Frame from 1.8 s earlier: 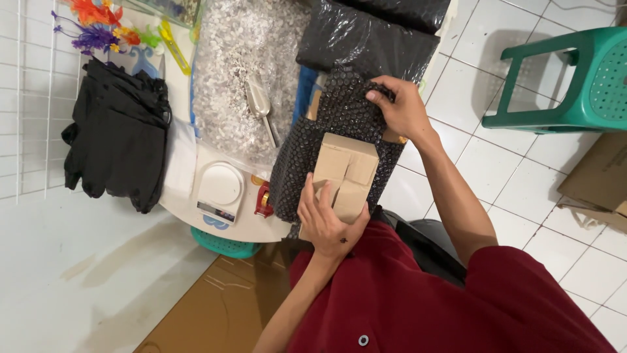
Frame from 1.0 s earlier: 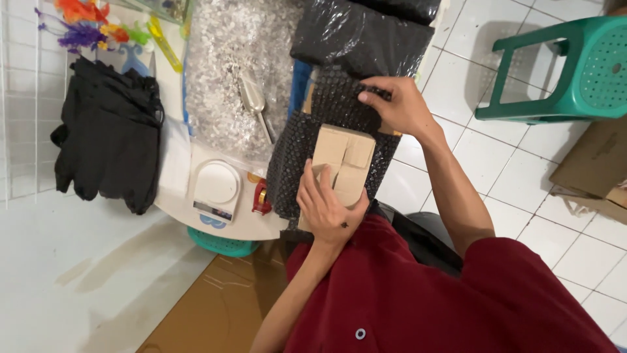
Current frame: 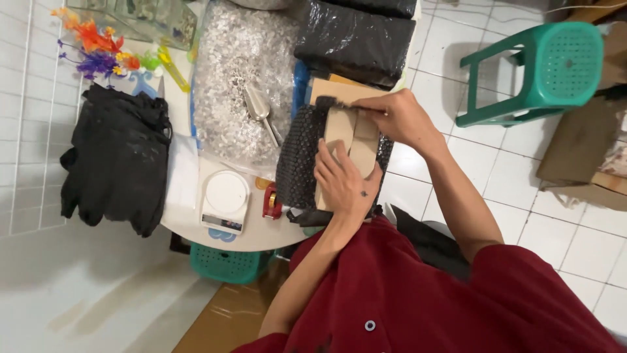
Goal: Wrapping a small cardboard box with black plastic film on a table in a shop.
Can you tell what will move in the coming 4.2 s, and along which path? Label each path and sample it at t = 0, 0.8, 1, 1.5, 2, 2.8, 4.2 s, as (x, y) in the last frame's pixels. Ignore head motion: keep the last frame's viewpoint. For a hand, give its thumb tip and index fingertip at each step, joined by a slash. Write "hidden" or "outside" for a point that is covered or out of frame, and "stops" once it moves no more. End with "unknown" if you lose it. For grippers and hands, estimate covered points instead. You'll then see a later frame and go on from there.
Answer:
small cardboard box: (349, 149) (343, 154) (347, 151) (345, 166) stops
black bubble wrap sheet: (323, 157) (314, 157) (316, 155) (311, 163) (328, 171) (333, 172) (329, 160)
left hand: (372, 163)/(339, 141) (359, 155)/(334, 151) (377, 164)/(339, 147) (349, 168)/(332, 143) (333, 136)/(345, 111) (347, 165)/(350, 118) (323, 117)/(317, 97)
right hand: (364, 115)/(352, 102) (363, 116)/(349, 109) (363, 125)/(351, 119) (350, 131)/(329, 117) (351, 135)/(344, 126) (332, 208)/(336, 204) (335, 223)/(350, 130)

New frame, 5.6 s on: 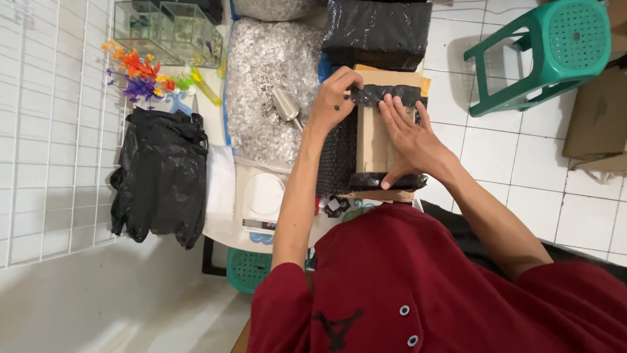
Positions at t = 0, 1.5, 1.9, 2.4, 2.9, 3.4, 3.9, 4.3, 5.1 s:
left hand: (358, 87)/(363, 89) (360, 98)/(353, 93) (369, 97)/(358, 96) (364, 95)/(362, 99) (363, 99)/(362, 104) (355, 104)/(358, 122) (358, 102)/(363, 88) (351, 106)/(361, 90) (350, 104)/(355, 108)
right hand: (378, 197)/(382, 105) (376, 198)/(380, 106) (378, 197)/(379, 106) (376, 196)/(379, 106) (376, 198)/(376, 102) (381, 195)/(367, 111) stops

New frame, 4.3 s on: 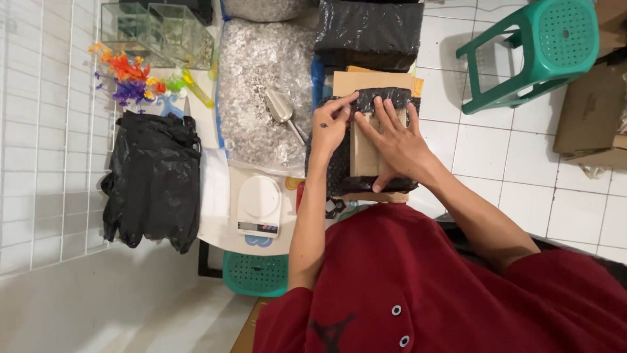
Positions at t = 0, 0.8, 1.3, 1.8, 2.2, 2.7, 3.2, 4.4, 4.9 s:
left hand: (346, 108)/(355, 92) (345, 106)/(349, 109) (343, 108)/(352, 104) (342, 114)/(349, 116) (354, 115)/(358, 119) (358, 84)/(366, 109) (359, 81)/(352, 98) (342, 98)/(345, 112) (337, 114)/(345, 109)
right hand: (377, 198)/(358, 114) (380, 199)/(362, 115) (385, 198)/(365, 114) (383, 197)/(366, 113) (384, 198)/(369, 114) (385, 197)/(371, 114) (390, 199)/(375, 114) (380, 196)/(364, 114) (383, 195)/(365, 113)

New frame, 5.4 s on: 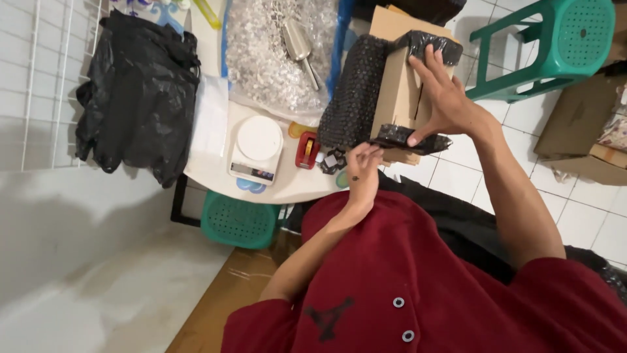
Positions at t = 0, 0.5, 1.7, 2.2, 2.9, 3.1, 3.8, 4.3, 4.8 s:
black bubble wrap sheet: (380, 96) (386, 96) (391, 94) (390, 96) (395, 95) stops
left hand: (376, 155)/(369, 145) (377, 149)/(368, 137) (369, 140)/(370, 125) (375, 148)/(370, 145) (395, 142)/(389, 138) (387, 139)/(384, 136) (393, 128)/(392, 125) (393, 127)/(390, 126) (387, 134)/(389, 126)
right hand: (406, 148)/(412, 59) (408, 152)/(413, 62) (406, 153)/(411, 63) (405, 153)/(410, 62) (403, 151)/(410, 61) (402, 152)/(409, 62) (402, 149)/(407, 63) (389, 145)/(405, 64) (389, 136)/(402, 62)

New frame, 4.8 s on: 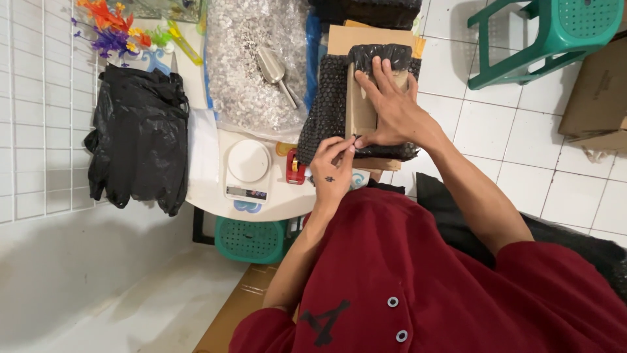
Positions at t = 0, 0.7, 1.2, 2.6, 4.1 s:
black bubble wrap sheet: (356, 106) (354, 106) (346, 106) (336, 106) (362, 97)
left hand: (351, 146)/(353, 137) (345, 143)/(351, 135) (304, 153)/(302, 161) (295, 129)/(306, 112) (368, 79)/(347, 88)

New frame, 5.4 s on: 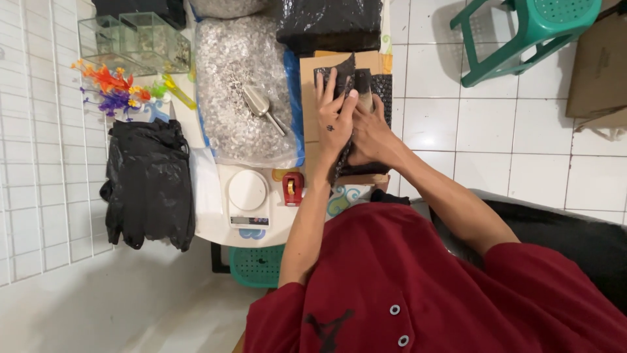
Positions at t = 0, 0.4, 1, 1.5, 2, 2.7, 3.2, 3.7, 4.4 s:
left hand: (354, 91)/(356, 85) (353, 94)/(350, 90) (332, 160)/(339, 90) (330, 163)/(349, 90) (308, 128)/(351, 88) (315, 139)/(350, 84) (316, 144)/(352, 83) (316, 140)/(356, 88) (333, 165)/(358, 89)
right hand: (350, 162)/(337, 119) (350, 161)/(337, 118) (340, 155)/(329, 114) (346, 154)/(336, 121) (334, 169)/(327, 99) (338, 171)/(331, 95) (365, 174)/(370, 150) (370, 162)/(369, 145) (366, 163)/(360, 168)

